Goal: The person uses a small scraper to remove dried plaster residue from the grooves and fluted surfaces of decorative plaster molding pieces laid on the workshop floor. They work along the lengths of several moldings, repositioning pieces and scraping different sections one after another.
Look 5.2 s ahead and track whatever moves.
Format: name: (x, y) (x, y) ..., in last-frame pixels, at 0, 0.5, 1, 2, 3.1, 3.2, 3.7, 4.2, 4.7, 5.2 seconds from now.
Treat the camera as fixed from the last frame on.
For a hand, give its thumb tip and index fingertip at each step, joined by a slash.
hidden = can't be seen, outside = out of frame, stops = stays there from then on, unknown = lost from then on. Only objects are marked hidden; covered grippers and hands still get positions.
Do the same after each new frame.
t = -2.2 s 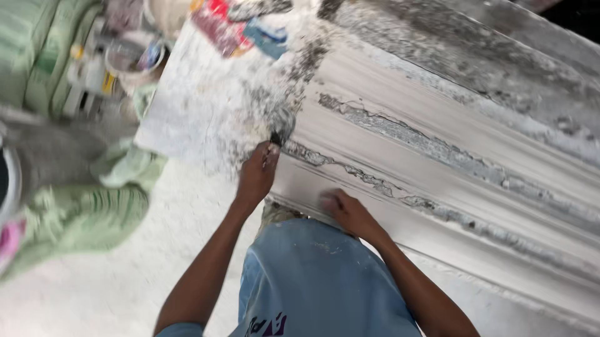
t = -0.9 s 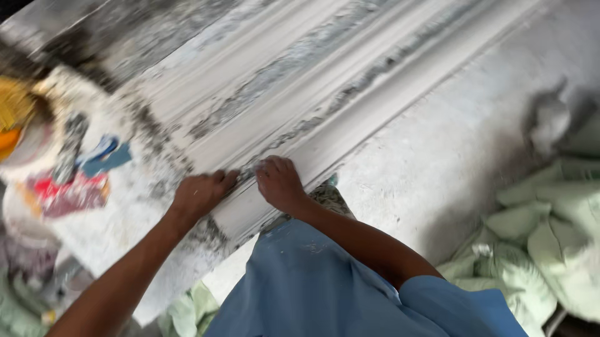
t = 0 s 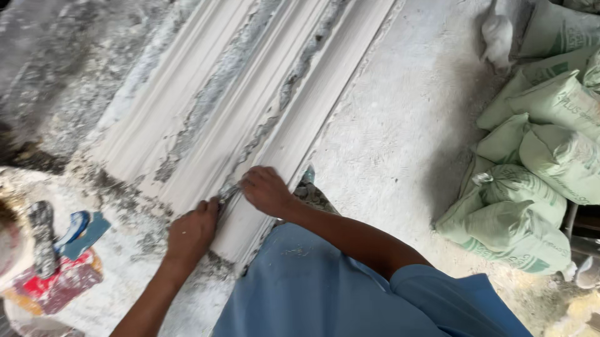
small metal scraper with purple handle: (228, 195) (214, 217) (213, 219) (260, 141) (270, 128) (295, 87) (278, 120) (286, 99) outside (316, 50)
left hand: (211, 214)/(213, 201) (207, 235)/(207, 220) (207, 233)/(207, 220) (247, 155)/(249, 144) (266, 139)/(265, 126) (289, 96)/(285, 93) (270, 134)/(273, 121) (277, 109)/(280, 94) outside (316, 57)/(312, 52)
right hand: (245, 190)/(243, 184) (230, 208)/(224, 206) (226, 207)/(219, 207) (269, 140)/(268, 137) (280, 122)/(276, 122) (302, 85)/(303, 85) (292, 117)/(291, 116) (299, 96)/(300, 94) outside (328, 46)/(331, 45)

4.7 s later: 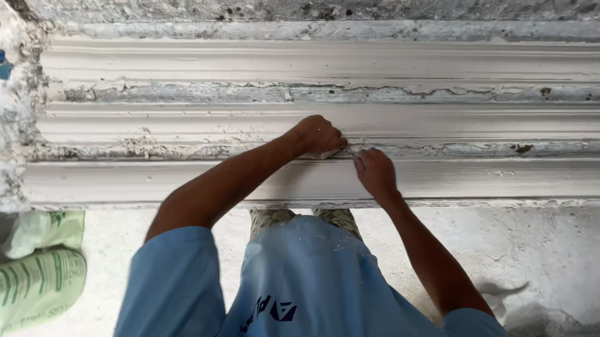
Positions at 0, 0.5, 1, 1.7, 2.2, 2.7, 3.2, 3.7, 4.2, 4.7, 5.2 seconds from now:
small metal scraper with purple handle: (349, 151) (286, 155) (339, 154) (440, 150) (449, 154) (442, 151) (573, 147) (511, 153) (573, 153) outside outside
left hand: (337, 145)/(339, 143) (276, 159)/(284, 153) (326, 152)/(338, 147) (431, 146)/(428, 142) (442, 156)/(435, 152) (433, 149)/(440, 145) (562, 144)/(564, 141) (495, 152)/(507, 143) (568, 148)/(565, 144) outside (597, 155)/outside
right hand: (354, 159)/(360, 159) (298, 163)/(304, 165) (346, 160)/(348, 157) (446, 156)/(449, 154) (455, 162)/(459, 163) (447, 164)/(450, 160) (575, 155)/(576, 153) (521, 159)/(521, 153) (573, 160)/(573, 159) outside outside

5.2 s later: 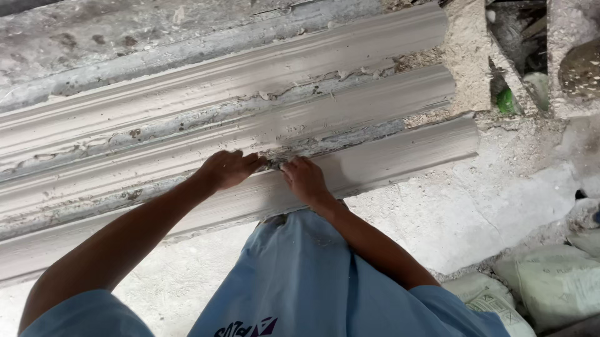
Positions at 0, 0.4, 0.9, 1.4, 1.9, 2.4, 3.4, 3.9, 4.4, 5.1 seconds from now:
small metal scraper with purple handle: (272, 164) (392, 132) (325, 149) (406, 124) (455, 112) (433, 111) (475, 166) (471, 167) (467, 151) (469, 139)
left hand: (252, 168)/(266, 158) (370, 131)/(369, 129) (304, 149)/(312, 143) (391, 124)/(392, 120) (434, 106)/(431, 109) (411, 111)/(410, 111) (407, 133)/(406, 124) (402, 134)/(403, 123) stops
right hand: (286, 174)/(286, 167) (397, 138)/(401, 139) (335, 156)/(337, 155) (412, 130)/(412, 128) (458, 113)/(460, 112) (487, 142)/(488, 134) (482, 186)/(472, 176) (475, 179)/(470, 167) (473, 159)/(468, 149) (475, 146)/(468, 137)

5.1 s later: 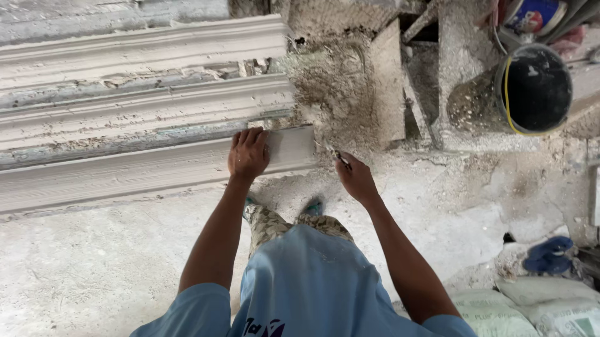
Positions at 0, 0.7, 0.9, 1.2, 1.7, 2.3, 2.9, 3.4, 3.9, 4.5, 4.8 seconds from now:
small metal scraper with purple handle: (337, 155) (310, 128) (315, 131) (316, 128) (307, 126) (314, 121) (321, 115) (309, 97) (324, 90) (317, 73) (312, 73)
left hand: (266, 144)/(267, 131) (268, 146)/(268, 134) (268, 146)/(268, 134) (268, 146)/(269, 134) (269, 147)/(269, 134) (269, 146)/(269, 134) (270, 148)/(270, 135) (270, 148)/(270, 135) (275, 153)/(274, 139) (238, 96)/(232, 81) (233, 85)/(224, 63)
right hand: (339, 163)/(339, 154) (314, 136)/(315, 129) (315, 138)/(317, 132) (314, 138)/(315, 134) (311, 136)/(315, 130) (317, 128)/(320, 121) (321, 122)/(320, 117) (316, 105)/(320, 97) (326, 102)/(328, 98) (322, 85)/(324, 74) (319, 81)/(321, 76)

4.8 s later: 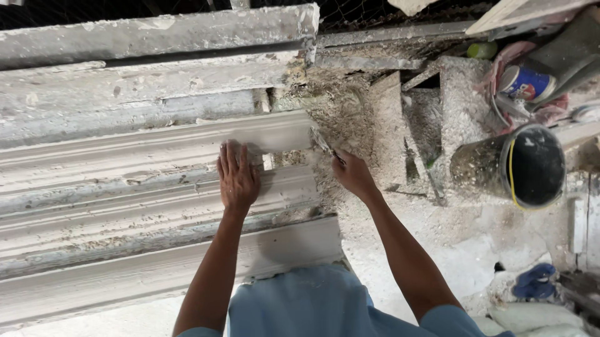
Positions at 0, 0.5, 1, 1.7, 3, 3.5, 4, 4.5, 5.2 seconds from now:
small metal scraper with purple handle: (329, 150) (328, 146) (324, 145) (328, 139) (342, 117) (319, 155) (357, 157) (366, 235) (313, 262)
left hand: (252, 164)/(243, 143) (250, 162)/(241, 142) (250, 161)/(243, 141) (253, 161)/(246, 141) (253, 161)/(244, 140) (253, 160)/(245, 140) (257, 160)/(249, 139) (252, 171)/(249, 153) (297, 302)/(306, 291)
right hand: (337, 160)/(337, 151) (334, 158)/(335, 147) (329, 154)/(331, 146) (329, 149)/(331, 140) (341, 136)/(336, 134) (326, 154)/(322, 156) (360, 171)/(356, 169) (365, 246)/(363, 241) (322, 284)/(318, 283)

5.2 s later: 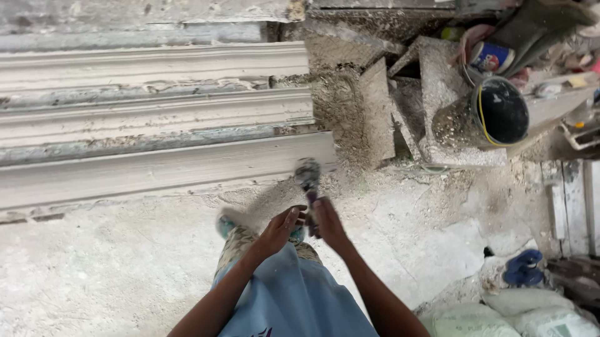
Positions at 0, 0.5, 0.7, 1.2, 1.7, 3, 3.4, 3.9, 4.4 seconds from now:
small metal scraper with purple handle: (309, 185) (169, 212) (64, 243) outside outside outside outside outside outside
left hand: (294, 211)/(303, 209) (166, 230)/(179, 224) (63, 261)/(79, 253) outside outside outside outside outside outside
right hand: (318, 205)/(313, 208) (192, 240)/(201, 241) (119, 256)/(144, 253) outside outside outside outside outside outside

